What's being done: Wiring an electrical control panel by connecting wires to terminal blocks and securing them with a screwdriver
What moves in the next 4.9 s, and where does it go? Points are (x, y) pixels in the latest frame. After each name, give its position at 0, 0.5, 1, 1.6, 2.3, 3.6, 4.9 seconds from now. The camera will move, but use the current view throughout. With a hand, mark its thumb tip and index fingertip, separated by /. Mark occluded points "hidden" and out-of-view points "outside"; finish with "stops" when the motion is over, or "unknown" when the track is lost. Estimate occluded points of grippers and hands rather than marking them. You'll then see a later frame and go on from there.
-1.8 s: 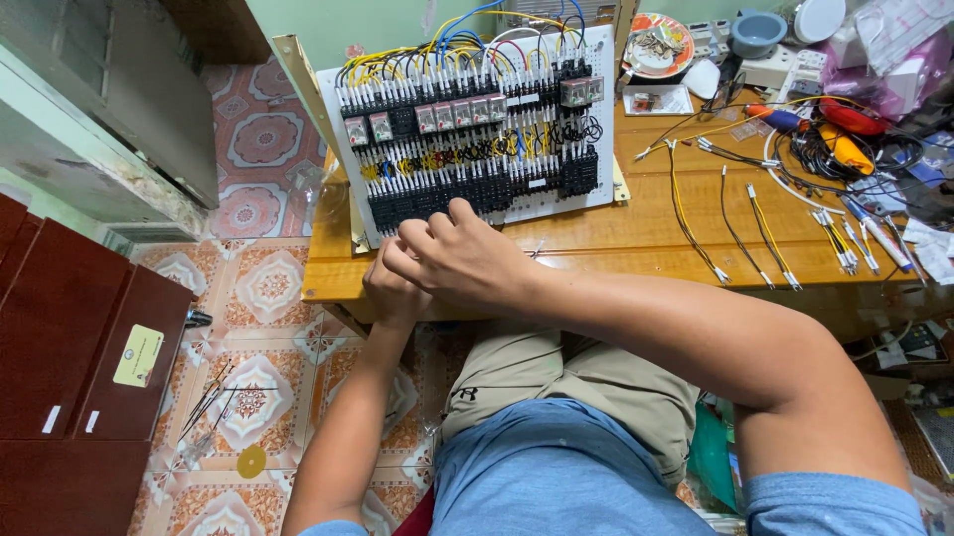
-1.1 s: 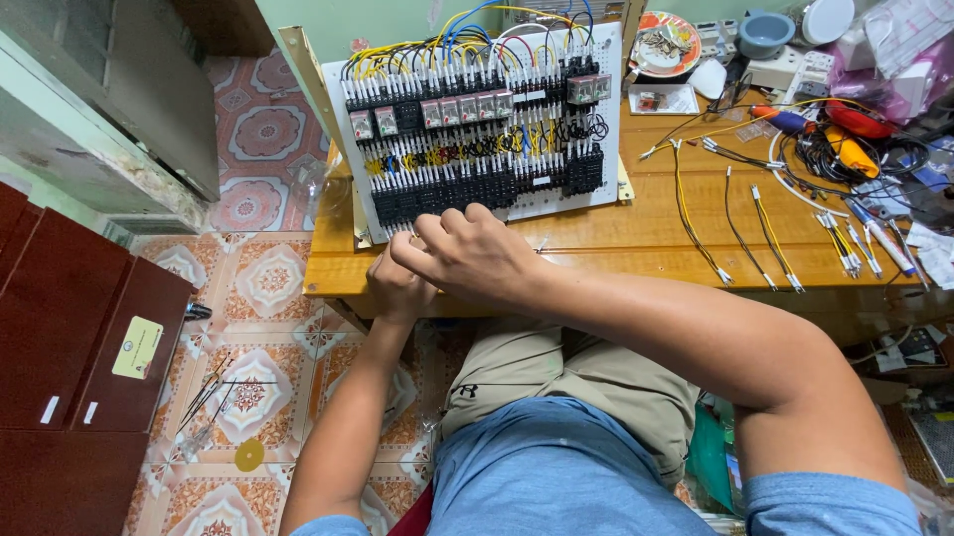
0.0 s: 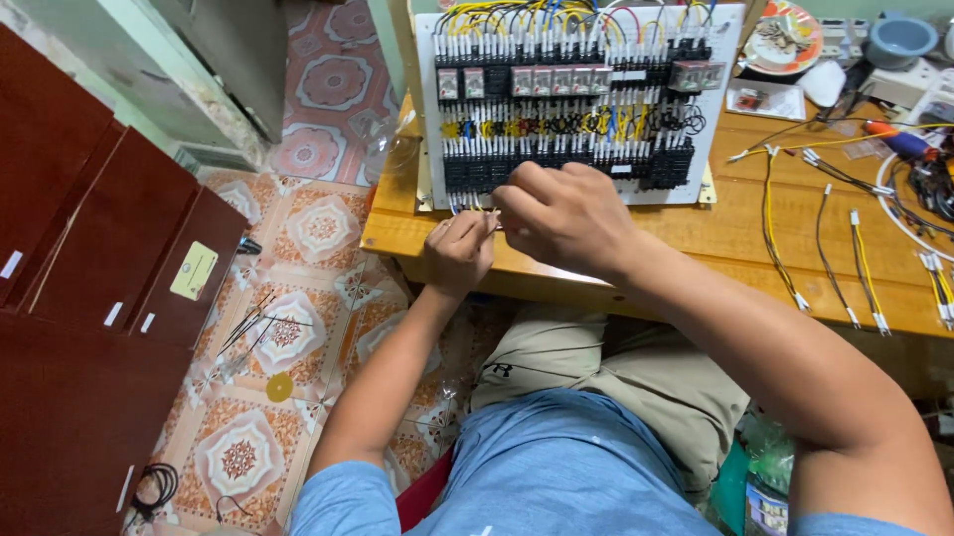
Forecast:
left hand: (484, 217)/(496, 224) (487, 218)/(489, 216) (481, 217)/(484, 224) (495, 225)/(485, 223) (459, 261)/(450, 260) (453, 274)/(444, 273) (457, 276)/(451, 275)
right hand: (509, 212)/(511, 208) (497, 204)/(498, 187) (489, 203)/(491, 194) (466, 233)/(465, 220) (448, 249)/(443, 242) (447, 229)/(436, 217) (472, 234)/(469, 222)

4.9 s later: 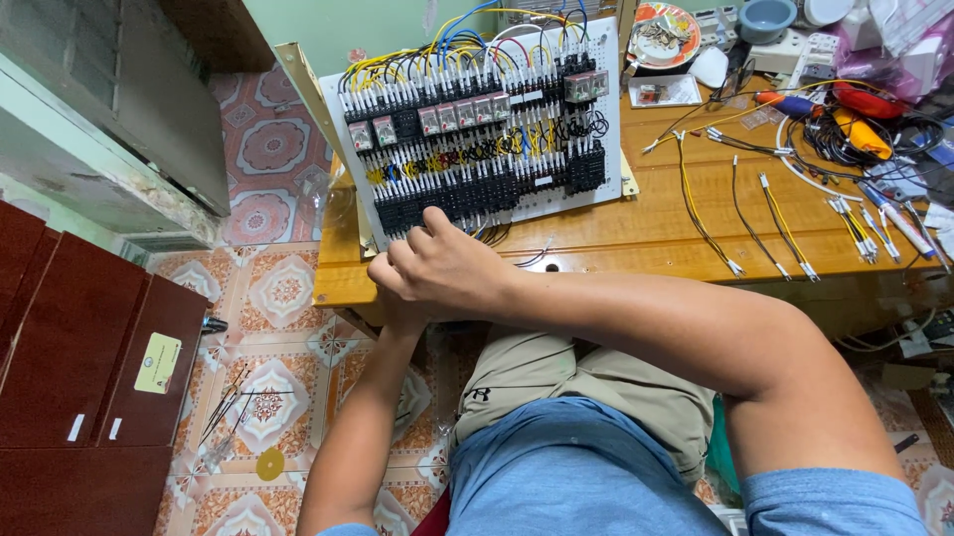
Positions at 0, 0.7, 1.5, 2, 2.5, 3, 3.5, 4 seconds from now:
orange and blue screwdriver: hidden hidden (595, 257) (614, 251) stops
thin black wire with white ferrule: (528, 261) (528, 261) (548, 257) (564, 248) (575, 258) stops
left hand: (414, 317)/(409, 318) (442, 269)/(436, 270) (541, 228)/(536, 230) (565, 231)/(558, 229) (579, 246)/(572, 247) (583, 253)/(569, 257) (575, 244)/(563, 250) (573, 244)/(573, 243)
right hand: (410, 279)/(404, 268) (394, 278)/(401, 270) (556, 256)/(556, 253) (580, 237)/(582, 239) (583, 238)/(585, 242) (581, 236)/(586, 243) (583, 229)/(589, 236) (577, 237)/(582, 239)

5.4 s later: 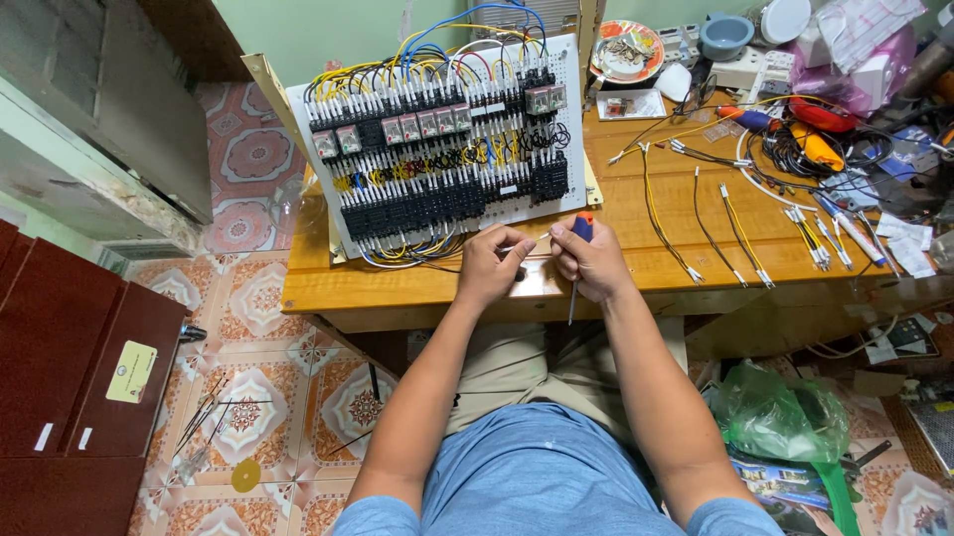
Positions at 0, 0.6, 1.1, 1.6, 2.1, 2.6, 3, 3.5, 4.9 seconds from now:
orange and blue screwdriver: (581, 244) (583, 243) (584, 244) (590, 263) (825, 249) (888, 253) (887, 249) (872, 249) (714, 251)
thin black wire with white ferrule: (537, 241) (536, 240) (529, 234) (559, 251) (477, 259) (485, 253) (488, 249) stops
left hand: (531, 240)/(529, 242) (529, 241)/(523, 244) (526, 233)/(521, 232) (547, 257)/(545, 252) (561, 268)/(553, 243) (559, 257)/(556, 247) (560, 254)/(556, 245) (559, 252)/(556, 245) (375, 255)/(376, 254)
right hand: (550, 226)/(554, 232) (553, 224)/(554, 229) (554, 222)/(557, 232) (575, 278)/(578, 270) (788, 256)/(793, 255) (865, 255)/(877, 263) (856, 255)/(869, 257) (849, 256)/(861, 250) (665, 279)/(685, 243)

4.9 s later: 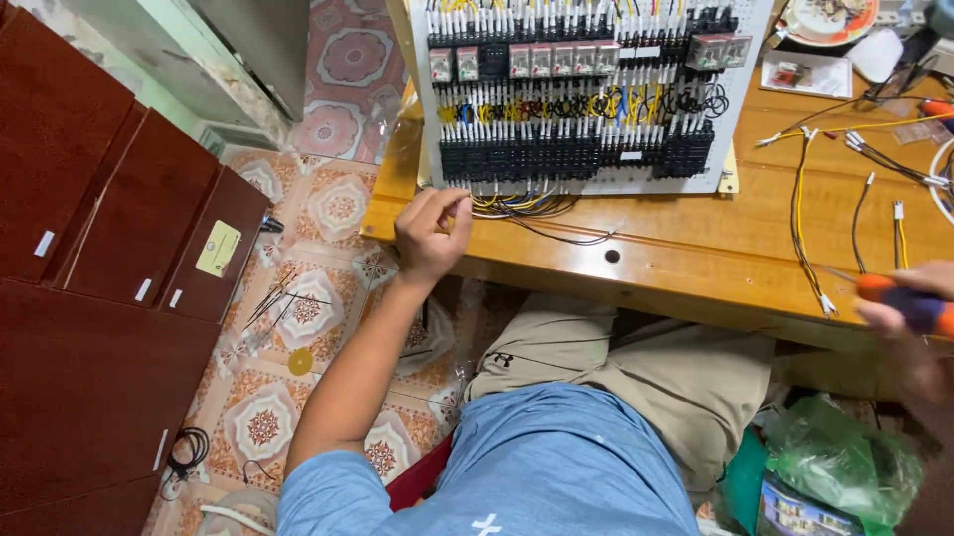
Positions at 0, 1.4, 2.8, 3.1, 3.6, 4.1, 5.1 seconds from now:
orange and blue screwdriver: (902, 301) hidden hidden hidden hidden hidden (472, 189)
left hand: (470, 202)/(472, 200) (485, 203)/(476, 206) (501, 215)/(479, 217) (505, 215)/(478, 219) (502, 212)/(477, 216) (503, 212)/(479, 215) (485, 222)/(484, 225)
right hand: (813, 315)/(861, 280) (458, 225)/(466, 214) (472, 212)/(475, 198) (475, 214)/(466, 193) (466, 215)/(457, 201) (467, 216)/(456, 199) (475, 196)/(482, 185)

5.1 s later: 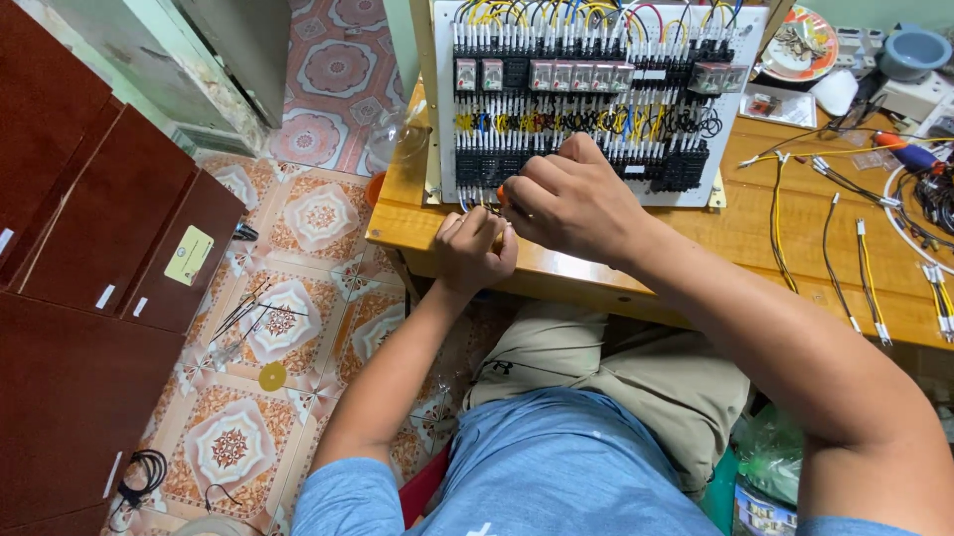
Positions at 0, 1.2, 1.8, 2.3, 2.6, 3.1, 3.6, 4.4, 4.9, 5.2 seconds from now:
short jumper wire with white ferrules: (493, 210) hidden (506, 185) (516, 193) (521, 194) (528, 188) (527, 190) (516, 189) (522, 188) (522, 195)
left hand: (501, 231)/(500, 233) (477, 193)/(481, 195) (463, 188)/(462, 205) (464, 186)/(462, 198) (457, 188)/(460, 185) (455, 203)/(460, 176) (464, 207)/(479, 188) (432, 248)/(450, 239) (480, 213)/(495, 208) (493, 209)/(504, 207)
right hand: (506, 202)/(515, 192) (448, 237)/(446, 228) (428, 251)/(431, 246) (432, 230)/(436, 228) (446, 223)/(442, 215) (465, 218)/(468, 216) (466, 218)/(466, 219) stops

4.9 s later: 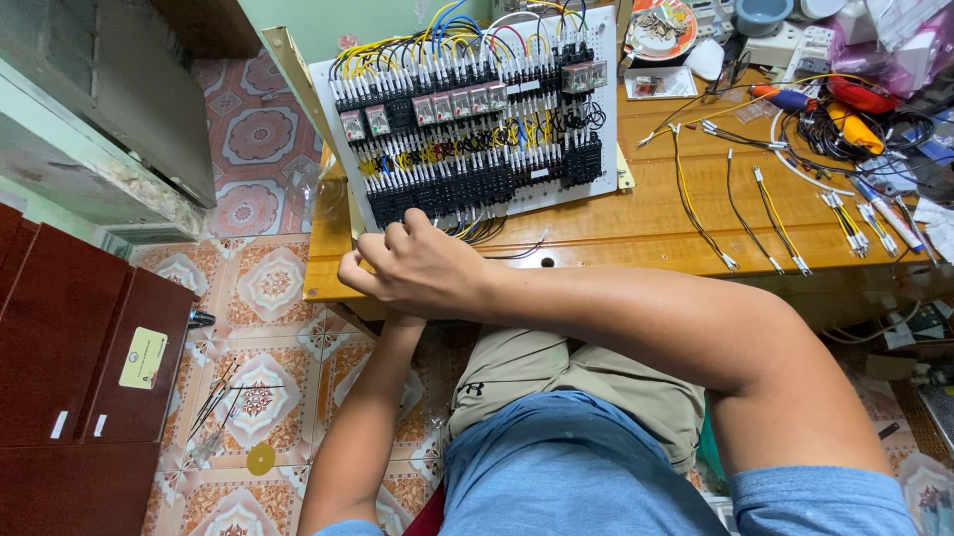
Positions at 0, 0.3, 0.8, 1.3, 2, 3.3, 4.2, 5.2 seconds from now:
orange and blue screwdriver: hidden hidden (554, 242) (602, 262) stops
thin black wire with white ferrule: (516, 256) (516, 256) (516, 256) (560, 239) (569, 232) (568, 233) stops
left hand: (400, 259)/(416, 250) (412, 252)/(425, 246) (445, 251)/(440, 249) (553, 241)/(547, 238) (559, 232)/(554, 229) (557, 231)/(552, 229) (564, 235)/(555, 233) (564, 236)/(554, 236)
right hand: (383, 264)/(381, 266) (384, 265)/(379, 267) (524, 215)/(526, 226) (582, 211)/(570, 218) (587, 213)/(589, 220) (575, 223)/(580, 226) stops

